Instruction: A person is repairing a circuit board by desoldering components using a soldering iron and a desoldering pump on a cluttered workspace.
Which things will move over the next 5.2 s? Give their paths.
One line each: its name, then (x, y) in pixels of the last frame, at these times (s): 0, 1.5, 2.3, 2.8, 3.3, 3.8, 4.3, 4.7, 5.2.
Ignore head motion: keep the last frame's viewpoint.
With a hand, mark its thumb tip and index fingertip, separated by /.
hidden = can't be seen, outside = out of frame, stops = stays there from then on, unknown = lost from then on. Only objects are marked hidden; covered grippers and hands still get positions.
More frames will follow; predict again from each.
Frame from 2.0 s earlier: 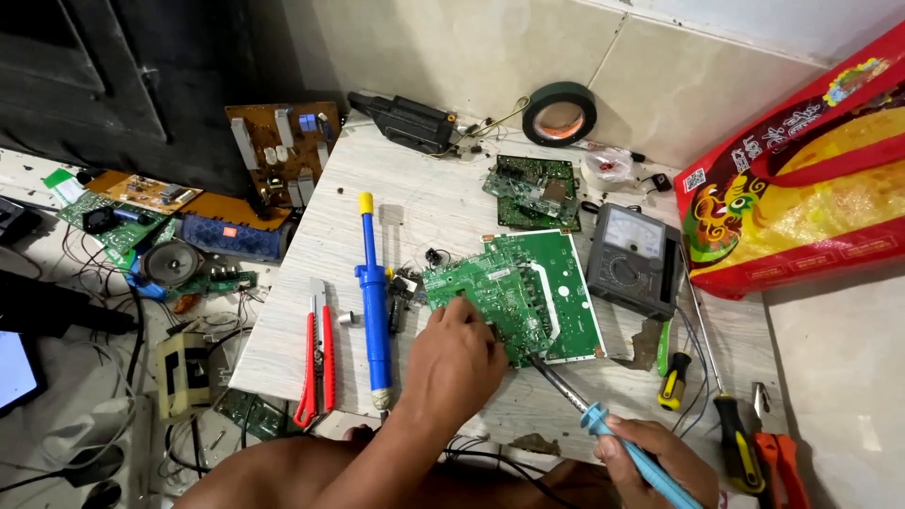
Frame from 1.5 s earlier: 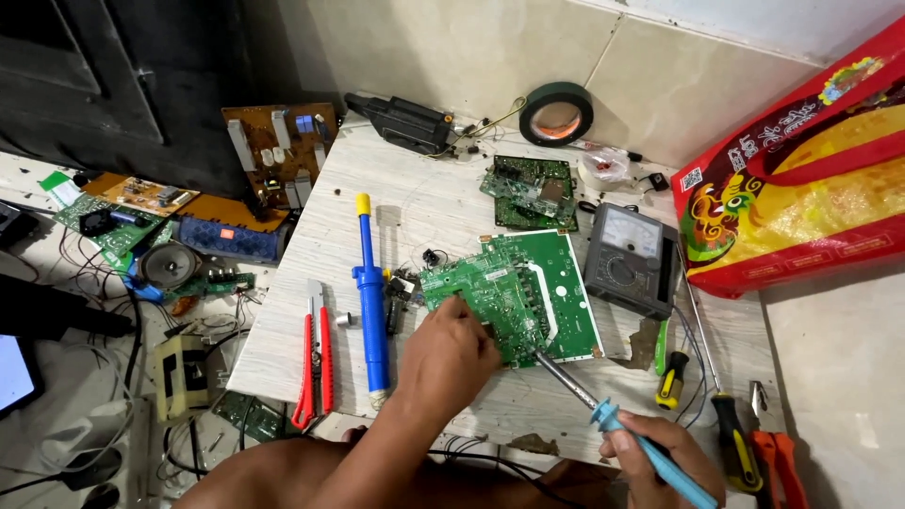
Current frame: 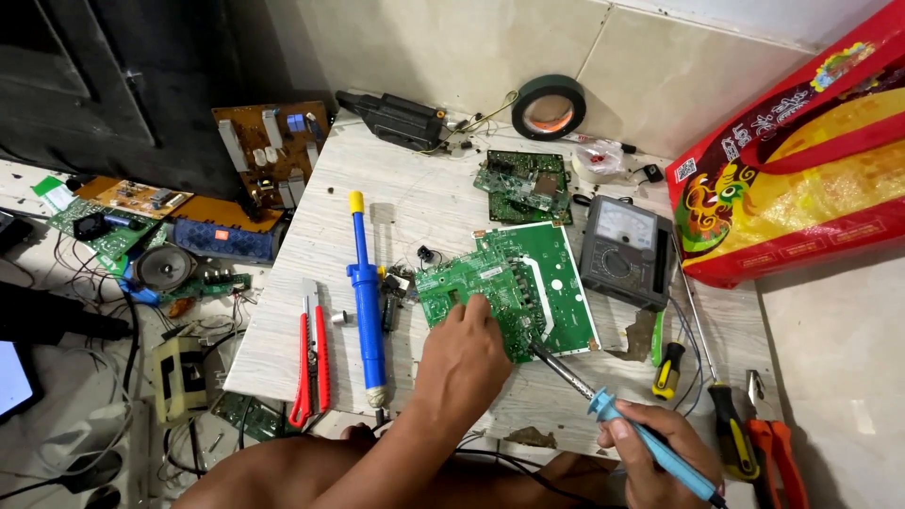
soldering iron with light blue handle: (602, 404) (613, 396) (611, 396) (612, 394) (611, 394) (619, 391) (622, 390) stops
left hand: (480, 327)/(489, 332) (473, 341)/(495, 317) (480, 347)/(503, 321) (485, 346)/(509, 321) (481, 363)/(521, 320) (491, 358)/(525, 313) (494, 359)/(535, 321) (493, 355)/(527, 313) (493, 358)/(532, 313)
right hand: (619, 419)/(621, 402) (627, 416)/(632, 399) (627, 415)/(631, 398) (628, 415)/(631, 398) (625, 413)/(628, 397) (632, 412)/(636, 396) (636, 412)/(639, 396) stops

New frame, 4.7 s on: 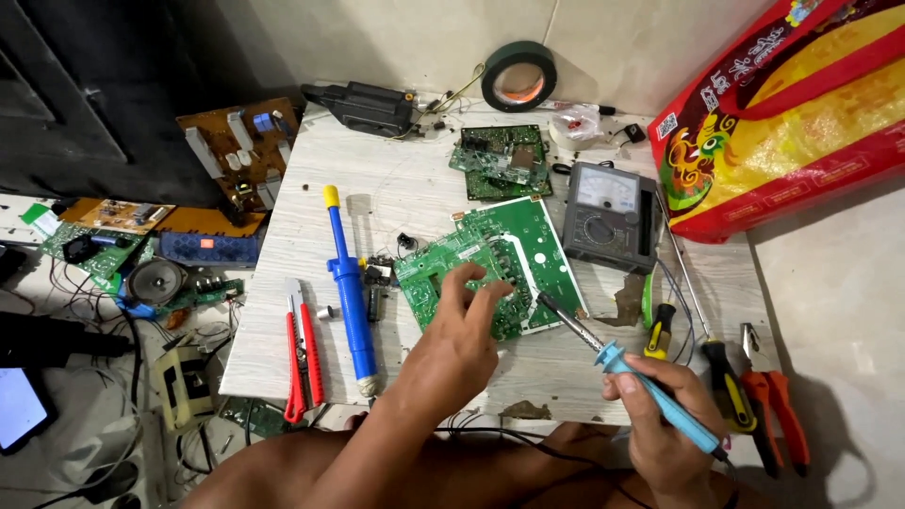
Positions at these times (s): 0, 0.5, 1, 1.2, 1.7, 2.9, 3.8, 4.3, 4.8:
soldering iron with light blue handle: (611, 356) (612, 357) (615, 357) (615, 358) (593, 373) (563, 387) (555, 392) (549, 403) (566, 398)
left hand: (475, 335)/(505, 289) (478, 338)/(511, 289) (467, 319)/(482, 284) (479, 324)/(492, 295) (468, 314)/(469, 314) (457, 307)/(468, 309) (456, 315)/(467, 314) (461, 310)/(469, 316) (469, 309)/(471, 308)
right hand: (626, 377)/(631, 360) (627, 377)/(631, 360) (631, 378)/(634, 361) (630, 378)/(633, 361) (606, 387)/(610, 372) (577, 407)/(580, 392) (560, 417)/(566, 398) (553, 422)/(564, 409) (577, 415)/(587, 399)

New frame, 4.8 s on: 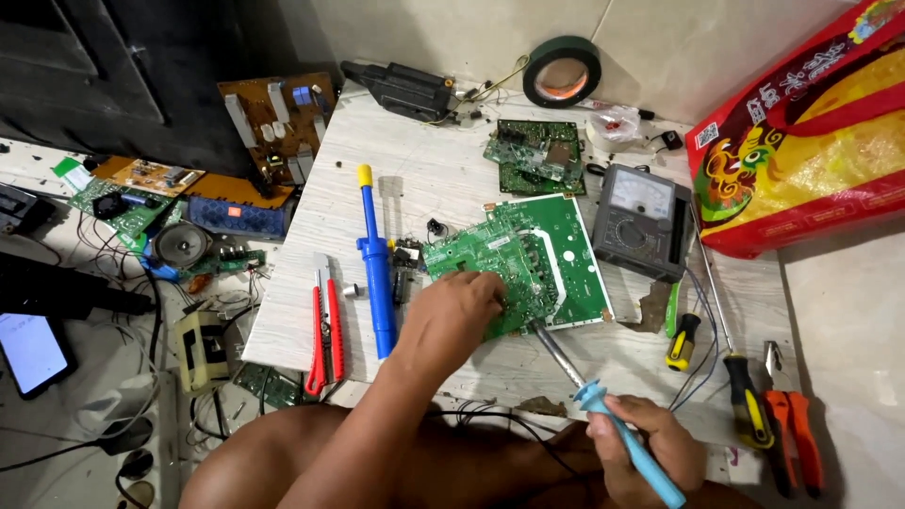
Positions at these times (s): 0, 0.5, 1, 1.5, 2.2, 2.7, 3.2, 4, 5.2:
soldering iron with light blue handle: (590, 396) (580, 392) (587, 386) (606, 382) (611, 380) (618, 378) stops
left hand: (497, 299)/(499, 298) (477, 314)/(487, 326) (473, 313)/(475, 334) (479, 312)/(486, 326) (495, 306)/(498, 322) (485, 309)/(491, 316) (505, 302)/(488, 313) (476, 311)/(478, 317) (469, 294)/(468, 290)
right hand: (600, 413)/(610, 398) (590, 412)/(597, 397) (599, 405)/(605, 392) (619, 400)/(624, 387) (623, 398)/(629, 385) (629, 398)/(636, 385) (636, 396)/(641, 382) stops

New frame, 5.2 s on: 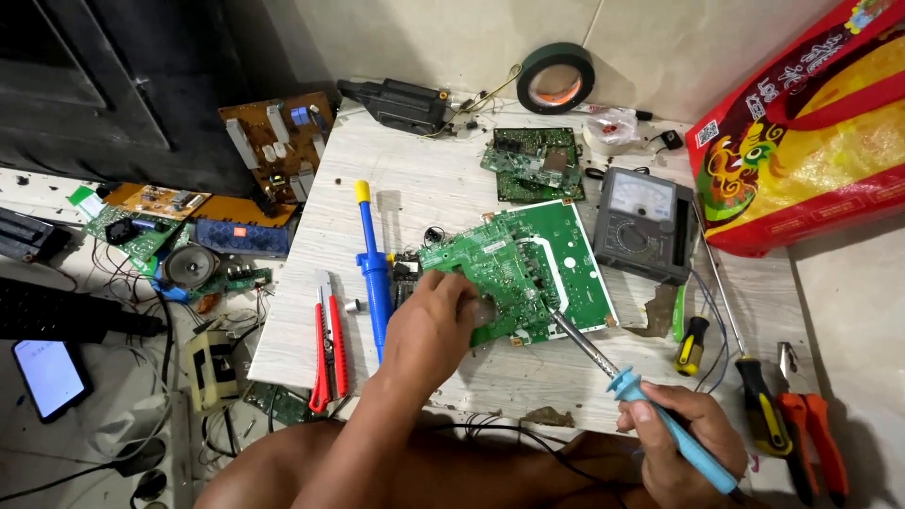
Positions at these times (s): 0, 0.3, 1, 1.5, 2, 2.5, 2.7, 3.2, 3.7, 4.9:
soldering iron with light blue handle: (625, 385) (622, 383) (623, 382) (632, 382) (697, 368) (708, 377) (710, 382) (698, 379) (607, 388) (595, 392)
left hand: (468, 306)/(467, 302) (472, 329)/(474, 322) (477, 307)/(477, 315) (496, 309)/(502, 312) (497, 310)/(499, 311) (503, 310)/(497, 323) (501, 308)/(496, 322) (499, 304)/(494, 321) (489, 310)/(483, 325) (492, 300)/(484, 311)
right hand: (642, 404)/(646, 388) (638, 403)/(646, 385) (639, 402)/(643, 387) (655, 397)/(658, 386) (729, 373)/(715, 390) (739, 396)/(737, 373) (743, 407)/(737, 378) (732, 403)/(730, 373) (620, 404)/(625, 386) (610, 411)/(614, 395)

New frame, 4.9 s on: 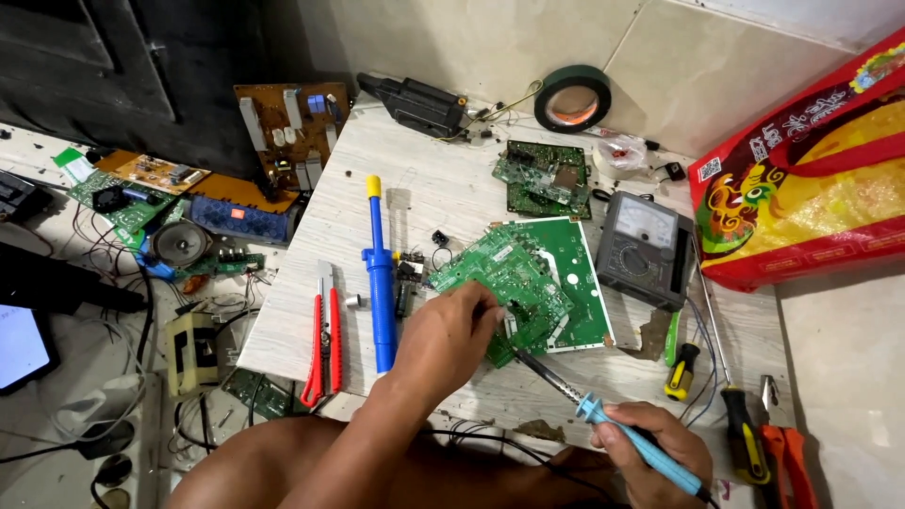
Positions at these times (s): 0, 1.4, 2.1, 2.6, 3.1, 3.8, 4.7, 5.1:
soldering iron with light blue handle: (590, 409) (590, 408) (590, 408) (584, 414) (579, 413) (563, 414) (554, 409) (554, 412)
left hand: (497, 308)/(487, 319) (490, 302)/(486, 322) (484, 303)/(484, 325) (490, 366)/(474, 372) (471, 348)/(469, 359) (452, 361)/(453, 374) stops
right hand: (603, 429)/(608, 413) (603, 428)/(607, 414) (604, 428)/(609, 413) (596, 431)/(598, 418) (595, 430)/(592, 417) (575, 433)/(577, 418) (563, 431)/(568, 414) (564, 431)/(568, 416)

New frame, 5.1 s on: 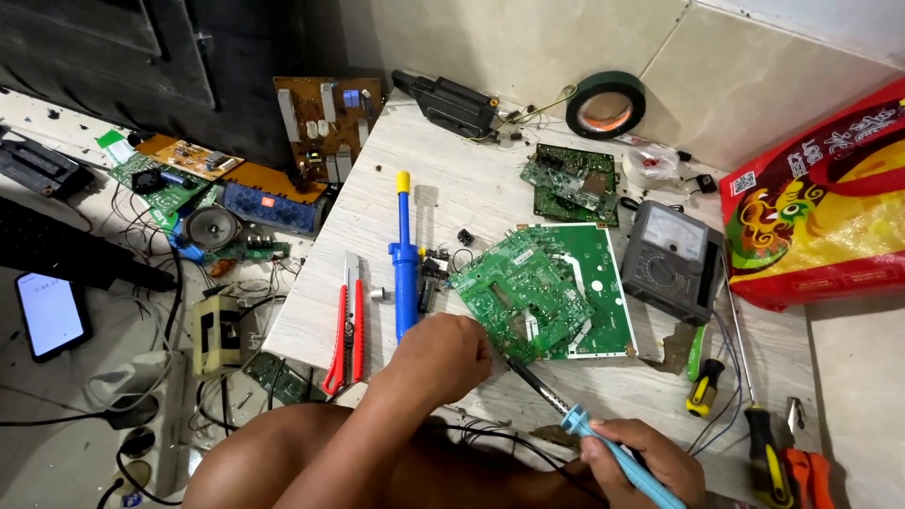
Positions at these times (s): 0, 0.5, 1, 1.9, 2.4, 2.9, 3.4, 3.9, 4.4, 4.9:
soldering iron with light blue handle: (575, 420) (575, 422) (577, 419) (578, 416) (664, 403) (676, 406) (674, 404) (670, 401) (663, 404) (683, 385)
left hand: (471, 360)/(479, 375) (469, 359)/(481, 374) (471, 359)/(481, 373) (471, 359)/(478, 373) (497, 352)/(490, 364) (515, 339)/(499, 351) (562, 346)/(602, 323) (535, 333)/(591, 308) (518, 324)/(549, 293) (536, 310)/(515, 315)
right hand: (586, 441)/(590, 426) (585, 443)/(589, 428) (587, 439)/(591, 425) (588, 434)/(592, 421) (694, 409)/(685, 419) (705, 426)/(700, 417) (699, 431)/(705, 413) (684, 438)/(702, 411) (664, 439)/(689, 428) (705, 383)/(674, 409)

